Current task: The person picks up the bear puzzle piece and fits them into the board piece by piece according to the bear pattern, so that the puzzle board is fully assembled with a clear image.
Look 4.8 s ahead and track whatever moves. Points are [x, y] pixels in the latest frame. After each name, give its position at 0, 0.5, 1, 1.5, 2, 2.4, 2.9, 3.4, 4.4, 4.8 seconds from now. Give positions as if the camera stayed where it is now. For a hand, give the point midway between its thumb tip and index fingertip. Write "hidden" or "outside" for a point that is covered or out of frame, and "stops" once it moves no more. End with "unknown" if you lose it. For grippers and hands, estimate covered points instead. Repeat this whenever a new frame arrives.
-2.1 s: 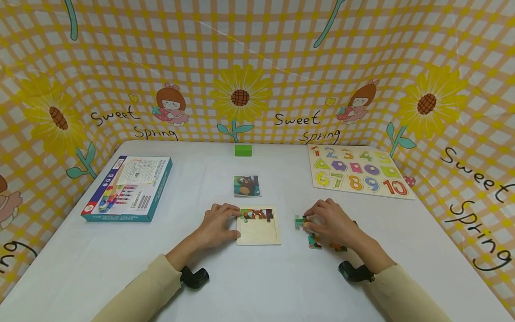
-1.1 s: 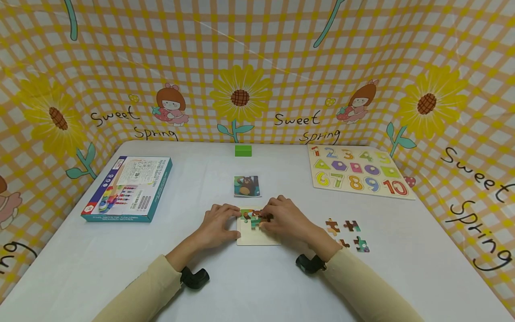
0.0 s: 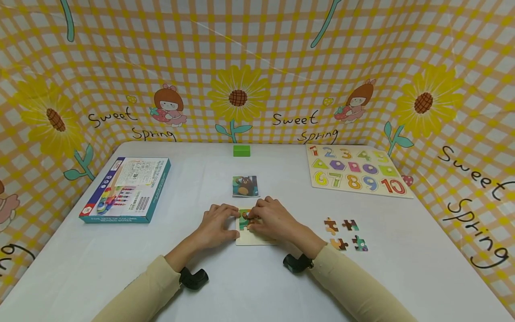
right hand: [263, 223] [263, 222] [263, 223] [264, 224] [264, 224] [264, 224] [277, 222] [321, 220] [348, 225] [347, 225]

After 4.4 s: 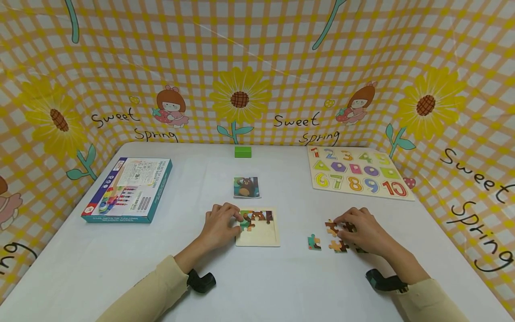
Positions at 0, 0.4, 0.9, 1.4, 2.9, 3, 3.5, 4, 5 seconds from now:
brown and orange puzzle piece: [332, 227] [332, 227] [332, 227] [328, 222] [257, 226] stops
right hand: [349, 227] [349, 227] [348, 227] [344, 222] [276, 224] stops

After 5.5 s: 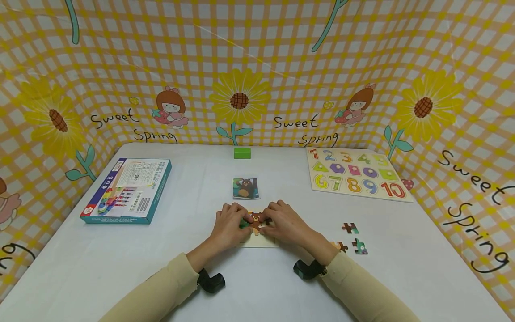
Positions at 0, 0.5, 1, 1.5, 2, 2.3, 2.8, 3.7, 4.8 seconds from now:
dark brown and teal puzzle piece: [350, 228] [350, 228] [350, 228] [350, 228] [350, 228] [350, 228] [350, 227] [346, 225] [271, 227]
right hand: [274, 225] [275, 226] [275, 226] [282, 224] [334, 222] [358, 226] [366, 227] [363, 227] [291, 226]

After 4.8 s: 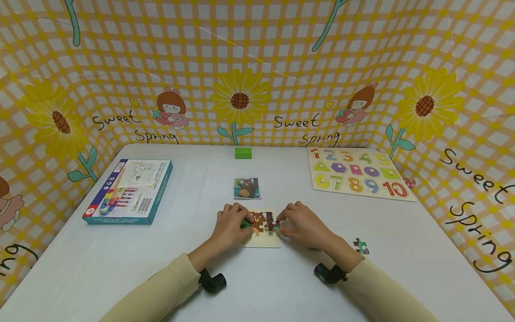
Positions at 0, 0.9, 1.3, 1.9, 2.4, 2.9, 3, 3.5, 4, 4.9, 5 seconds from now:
left hand: [266, 225] [267, 225] [276, 226] [277, 225] [277, 226] [277, 226] [277, 225] [259, 229] [254, 235] stops
right hand: [292, 226] [287, 227] [286, 227] [286, 226] [286, 226] [286, 227] [286, 227] [286, 227] [286, 227] [318, 235] [321, 237]

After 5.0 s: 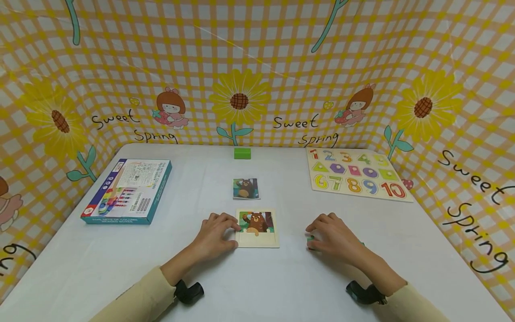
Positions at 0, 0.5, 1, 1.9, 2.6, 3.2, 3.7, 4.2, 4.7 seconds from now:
teal and orange corner puzzle piece: [311, 241] [313, 244] [314, 244] [300, 241] [258, 237] [246, 236] stops
right hand: [320, 238] [329, 245] [330, 245] [317, 242] [277, 237] [266, 236] stops

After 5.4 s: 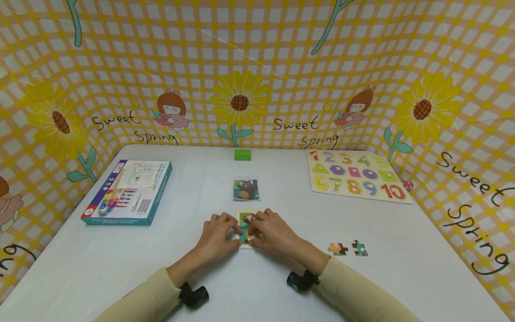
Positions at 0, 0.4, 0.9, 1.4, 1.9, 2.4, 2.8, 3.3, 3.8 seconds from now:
light orange and brown puzzle piece: [338, 249] [338, 249] [338, 249] [338, 249] [338, 249] [338, 249] [338, 249] [338, 249] [324, 244]
right hand: [265, 238] [264, 238] [278, 235] [315, 233] [343, 242] [352, 247] [353, 248] [353, 248] [341, 243]

